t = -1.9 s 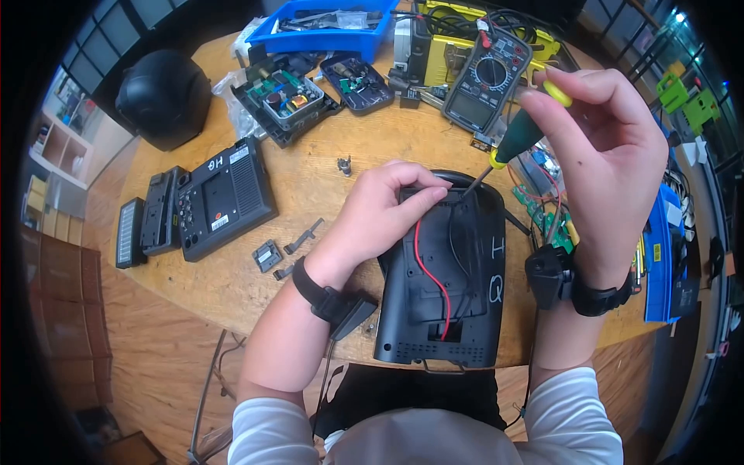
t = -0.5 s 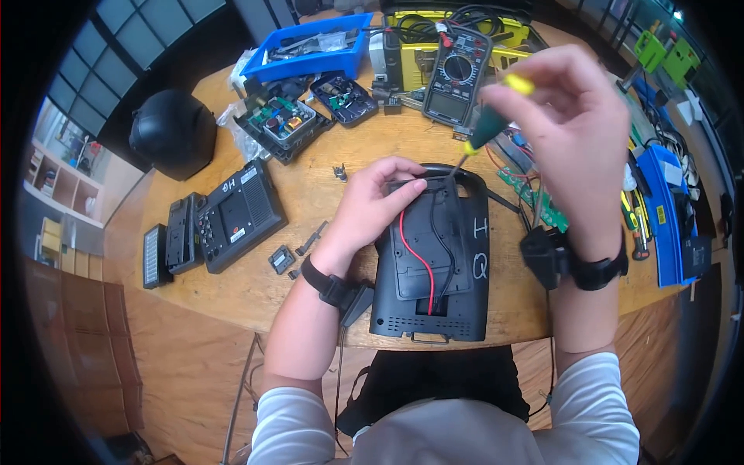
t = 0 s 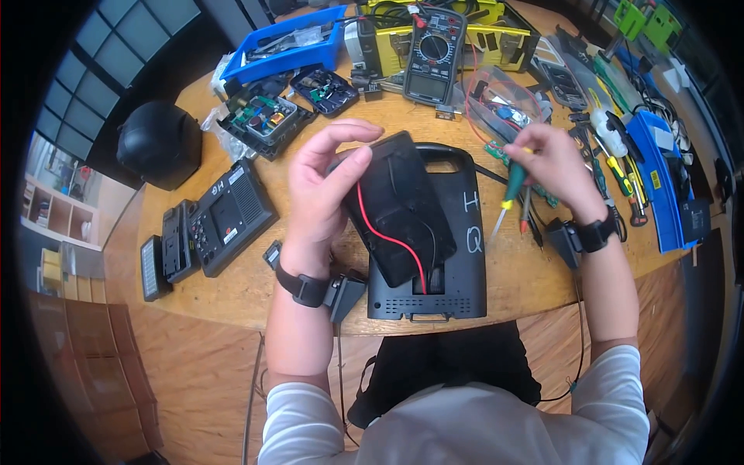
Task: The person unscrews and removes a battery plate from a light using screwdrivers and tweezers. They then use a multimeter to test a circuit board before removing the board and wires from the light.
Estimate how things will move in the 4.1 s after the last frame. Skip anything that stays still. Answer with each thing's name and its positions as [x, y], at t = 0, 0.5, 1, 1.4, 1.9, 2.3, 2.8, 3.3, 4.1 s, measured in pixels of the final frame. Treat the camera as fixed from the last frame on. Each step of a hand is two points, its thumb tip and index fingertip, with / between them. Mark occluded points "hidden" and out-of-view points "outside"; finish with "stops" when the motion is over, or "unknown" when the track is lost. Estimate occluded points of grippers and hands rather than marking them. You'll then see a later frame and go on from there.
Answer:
green and yellow screwdriver: [511, 191] [487, 211] stops
black light body with handle marked HQ: [430, 235] [430, 235] [430, 235] [430, 235] [432, 238] [432, 238] [429, 238] [414, 205] [380, 194]
black battery plate with red and black wires: [395, 210] [387, 215] [395, 215] [412, 215] [413, 213] [427, 221] [418, 219] [358, 202] [329, 222]
left hand: [367, 152]/[369, 132] [316, 194]/[358, 159] [390, 214]/[384, 152] [393, 159]/[402, 145] [410, 175]/[399, 154] [416, 182]/[392, 166] [432, 202]/[372, 162] [408, 212]/[340, 136] [384, 291]/[350, 168]
right hand: [509, 148]/[518, 152] [480, 174]/[490, 173] [456, 248]/[457, 216] [454, 212]/[453, 186] [475, 211]/[475, 180] [472, 323]/[472, 234] [460, 318]/[469, 224] [457, 294]/[446, 236] [449, 299]/[416, 288]

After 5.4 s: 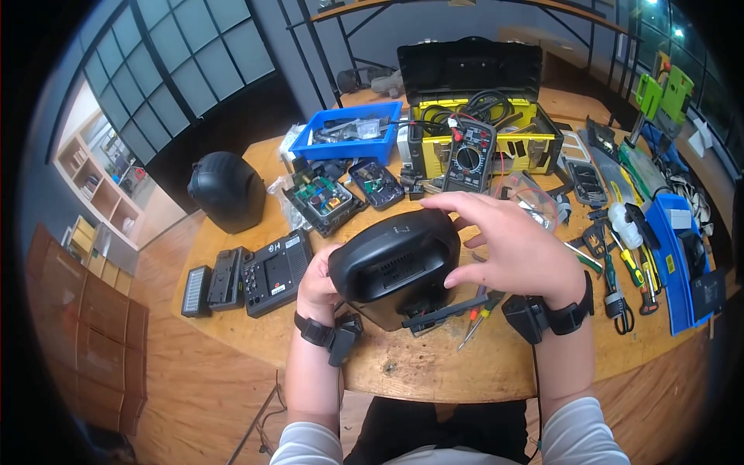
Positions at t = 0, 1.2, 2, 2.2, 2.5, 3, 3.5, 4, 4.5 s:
black light body with handle marked HQ: [396, 270] [402, 245] [391, 246] [382, 244] [386, 242] [392, 252] [396, 250] [404, 249] [402, 249]
black battery plate: [448, 314] [451, 267] [440, 272] [437, 261] [443, 251] [447, 264] hidden hidden hidden
left hand: [343, 282]/[360, 249] [340, 220]/[362, 198] [337, 213]/[358, 197] [346, 211]/[356, 195] [353, 212]/[360, 198] [364, 220]/[370, 210] [379, 222]/[369, 198] [400, 239]/[372, 195] [394, 227]/[372, 192]
right hand: [448, 278]/[429, 202] [450, 253]/[460, 196] [430, 275]/[419, 222] [441, 292]/[423, 229] [448, 294]/[424, 233] [434, 306]/[434, 241] [422, 321]/[431, 251] [430, 315]/[437, 250] [426, 327]/[436, 245]

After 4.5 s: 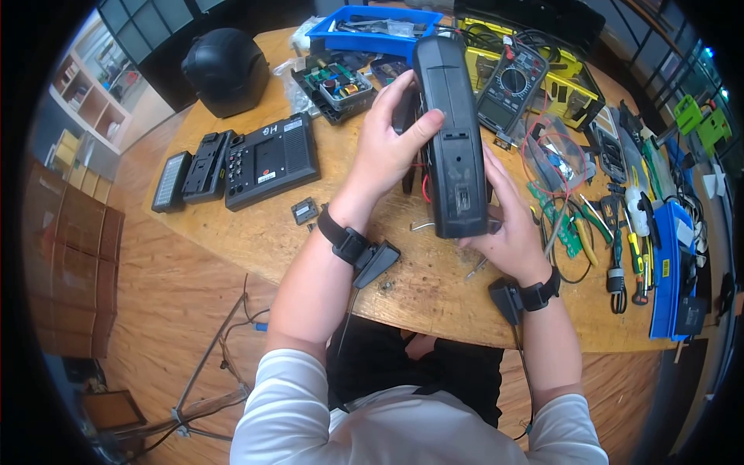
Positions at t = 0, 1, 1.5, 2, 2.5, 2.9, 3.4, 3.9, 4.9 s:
black light body with handle marked HQ: [450, 139] [452, 155] [455, 157] [470, 160] [469, 160] [460, 159] [461, 160] [462, 154] [507, 135]
black battery plate with red and black wires: [408, 134] [414, 141] [418, 141] [430, 137] [431, 138] [424, 142] [428, 141] [423, 129] [425, 140]
left hand: [439, 115]/[414, 75] [443, 115]/[431, 90] [448, 119]/[436, 90] [463, 135]/[454, 88] [454, 131]/[452, 100] [450, 130]/[444, 100] [455, 131]/[446, 99] [449, 125]/[442, 96] [451, 138]/[432, 87]
right hand: [450, 242]/[480, 150] [475, 215]/[482, 154] [477, 213]/[485, 155] [479, 230]/[496, 154] [479, 233]/[494, 154] [474, 241]/[488, 157] [474, 241]/[488, 155] [473, 229]/[492, 155] [552, 81]/[548, 126]

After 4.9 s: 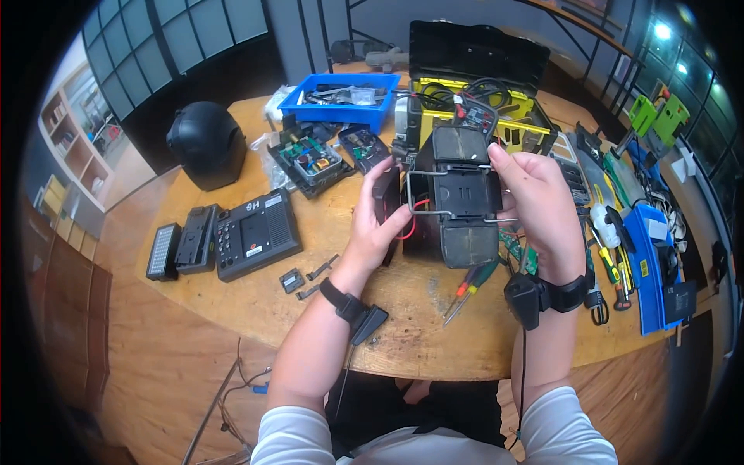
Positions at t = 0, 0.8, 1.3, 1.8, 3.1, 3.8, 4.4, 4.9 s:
black light body with handle marked HQ: [458, 198] [451, 186] [450, 186] [450, 186] [446, 186] [450, 190] [455, 191] [432, 215]
black battery plate with red and black wires: [389, 212] [390, 219] [390, 221] [389, 219] [390, 218] [393, 215] [410, 178] [403, 174]
left hand: [411, 208]/[391, 161] [414, 204]/[393, 165] [412, 205]/[394, 164] [412, 204]/[394, 164] [409, 202]/[390, 162] [402, 196]/[385, 167] [437, 241]/[411, 182] [401, 224]/[394, 182]
right hand: [491, 144]/[491, 184] [494, 135]/[489, 162] [491, 136]/[487, 163] [489, 135]/[484, 160] [474, 147]/[481, 166] [477, 145]/[467, 127] [479, 151]/[507, 147] [469, 186]/[482, 182]

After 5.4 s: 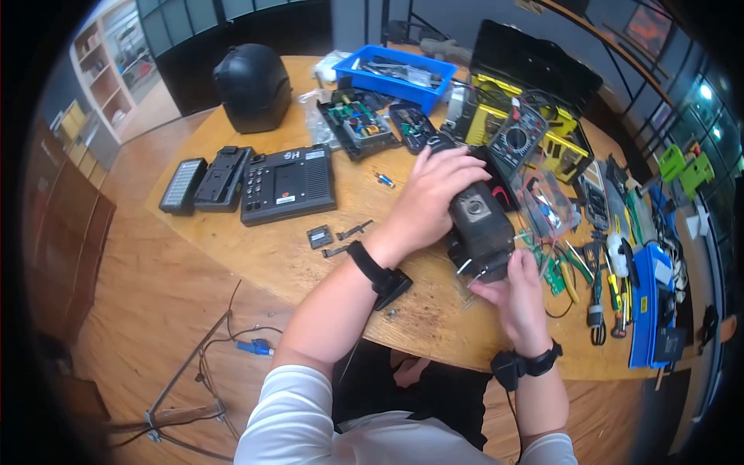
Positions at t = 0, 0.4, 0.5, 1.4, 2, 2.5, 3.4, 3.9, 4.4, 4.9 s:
green and yellow screwdriver: [514, 271] [514, 271] [514, 271] [512, 286] [601, 193] [595, 158] [548, 274] [539, 281] [543, 268] [543, 268]
black light body with handle marked HQ: [471, 209] [454, 210] [458, 211] [457, 222] [456, 221] [473, 239] [457, 234] stops
black battery plate with red and black wires: [500, 180] [503, 243] stops
black battery plate: [457, 253] [418, 248] [420, 248] [425, 253] [426, 247] [438, 254] [426, 247] stops
left hand: [464, 197]/[482, 176] [432, 184]/[465, 180] [434, 184]/[467, 181] [456, 172]/[461, 158] [442, 160]/[446, 143] [454, 166]/[457, 162] [451, 168]/[459, 162] [452, 169]/[464, 167] [450, 164]/[467, 165] [446, 165]/[463, 166]
right hand: [516, 247]/[503, 249] [466, 268]/[451, 272] [463, 274]/[451, 274] [520, 303]/[522, 280] [613, 192]/[615, 157] [616, 142]/[623, 112] [542, 256]/[557, 250] [518, 294]/[528, 290] [517, 299]/[521, 297] [492, 299]/[486, 290]

